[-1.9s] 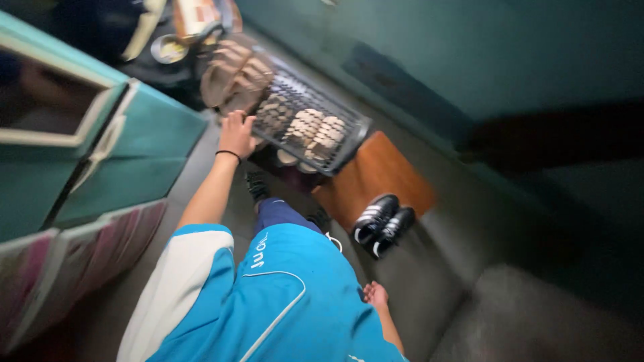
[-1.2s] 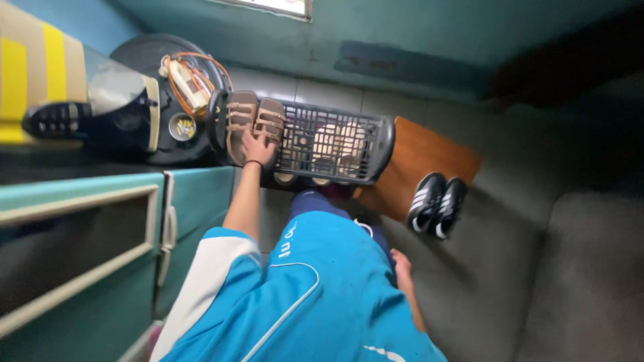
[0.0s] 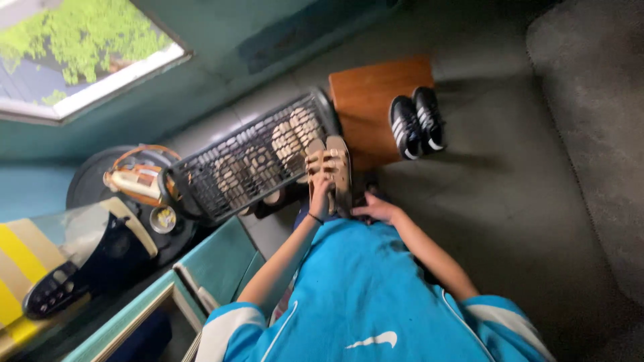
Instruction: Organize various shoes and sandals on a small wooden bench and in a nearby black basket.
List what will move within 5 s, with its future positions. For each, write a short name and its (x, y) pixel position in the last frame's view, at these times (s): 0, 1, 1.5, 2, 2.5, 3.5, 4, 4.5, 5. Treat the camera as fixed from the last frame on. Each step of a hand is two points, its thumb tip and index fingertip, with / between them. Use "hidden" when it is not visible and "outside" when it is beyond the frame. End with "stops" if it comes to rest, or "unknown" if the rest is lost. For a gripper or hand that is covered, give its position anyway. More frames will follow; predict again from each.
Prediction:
pair of brown strap sandals: (329, 169) (403, 151) (410, 144) (407, 149) (374, 145) stops
beige flip-flop with emblem: (231, 179) (231, 179) (231, 179) (231, 179) (231, 179) (251, 180) (276, 201) (283, 209) (335, 195)
beige flip-flop: (261, 167) (261, 167) (261, 167) (261, 167) (261, 167) (279, 168) (301, 204) (307, 224) (353, 221)
left hand: (330, 187)/(334, 177) (406, 157)/(407, 149) (419, 148)/(409, 144) (409, 162)/(404, 165) (320, 219)/(308, 216) (277, 196)/(259, 189) (280, 216)/(272, 206) (284, 224)/(285, 215) (333, 214)/(337, 201)
right hand: (351, 213)/(351, 200) (460, 176)/(455, 175) (526, 228)/(519, 225) (508, 197)/(499, 196) (412, 171)/(406, 170) (402, 249)/(399, 246) (386, 238)/(382, 232) (360, 223)/(356, 219) (381, 226)/(387, 219)

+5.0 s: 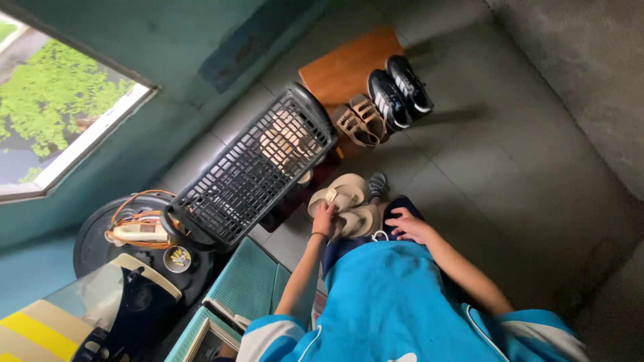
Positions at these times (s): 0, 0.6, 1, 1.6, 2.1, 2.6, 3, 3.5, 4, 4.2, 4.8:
beige flip-flop with emblem: (336, 195) (361, 141) (363, 112) (368, 131) (388, 154) (381, 135) (368, 106) (353, 79) stops
beige flip-flop: (357, 220) (393, 160) (402, 128) (396, 104) (383, 48) (377, 62) stops
left hand: (334, 218)/(335, 203) (378, 160)/(371, 153) (382, 135)/(372, 131) (388, 147)/(382, 148) (406, 168)/(400, 167) (403, 153)/(392, 157) (396, 122)/(388, 120) (400, 237)/(392, 235) (357, 201)/(347, 193) (345, 188)/(336, 177) (302, 307)/(299, 303)
right hand: (386, 223)/(391, 213) (386, 192)/(399, 189) (387, 170)/(386, 169) (406, 133)/(404, 144) (391, 76)/(390, 88) (421, 147)/(403, 147) (386, 140)/(382, 142) (368, 103)/(371, 104) (384, 146)/(383, 149) (368, 169)/(360, 162) (305, 174)/(303, 155)

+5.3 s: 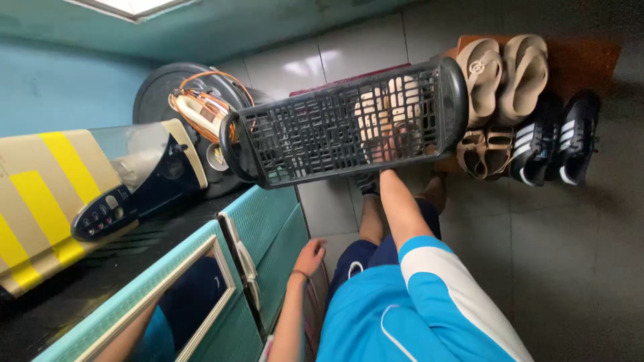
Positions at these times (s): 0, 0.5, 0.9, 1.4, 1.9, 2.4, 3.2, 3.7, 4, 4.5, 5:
cream perforated clog: (373, 119) (361, 178) (390, 175) (459, 155) (504, 144) (461, 106) (385, 94) (376, 90) (367, 97) (368, 91) (363, 99)
cream perforated clog: (404, 111) (377, 155) (411, 151) (480, 130) (543, 120) (524, 72) (414, 61) (406, 55) (399, 82) stops
left hand: (323, 249)/(324, 239) (361, 224)/(362, 217) (391, 196)/(391, 193) (448, 154)/(454, 141) (438, 150)/(443, 136) (403, 117)/(408, 114) (385, 144)/(382, 115) (387, 131)/(370, 97) (377, 124)/(359, 118) (369, 121)/(361, 119) (394, 129)/(361, 121)
right hand: (377, 133)/(386, 118) (389, 173)/(384, 166) (424, 164)/(419, 160) (504, 148)/(500, 144) (558, 154)/(562, 143) (534, 139)/(544, 120) (410, 87)/(413, 83) (406, 109)/(407, 99) (424, 171)/(420, 167) (484, 157)/(478, 152) (527, 164)/(518, 160)

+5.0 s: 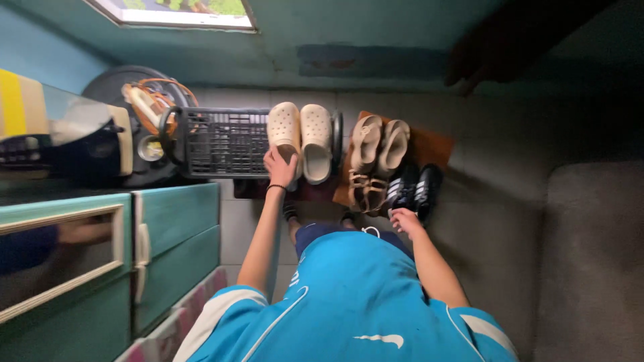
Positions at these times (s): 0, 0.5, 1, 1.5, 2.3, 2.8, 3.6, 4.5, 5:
beige flip-flop with emblem: (365, 143) (365, 143) (365, 143) (365, 143) (365, 143) (365, 143) (365, 143) (365, 143) (379, 138)
cream perforated clog: (284, 136) (284, 141) (286, 144) (289, 140) (286, 135) (287, 140) (269, 153) (278, 142) (278, 142)
cream perforated clog: (316, 142) (316, 142) (321, 142) (318, 145) (318, 137) (318, 147) (301, 158) (335, 135) (362, 109)
left hand: (296, 157)/(272, 143) (304, 168)/(278, 148) (296, 181)/(295, 160) (296, 181)/(300, 160) (287, 185)/(293, 148) (294, 169)/(291, 138) (291, 189)/(264, 174) (322, 187)/(321, 158) (322, 251)/(325, 225)
right hand: (392, 215)/(388, 212) (362, 183)/(356, 170) (322, 175)/(316, 161) (324, 211)/(324, 201) (319, 160)/(324, 142) (314, 184)/(315, 167) (318, 192)/(309, 168) (391, 180)/(394, 174) (372, 149)/(374, 147)

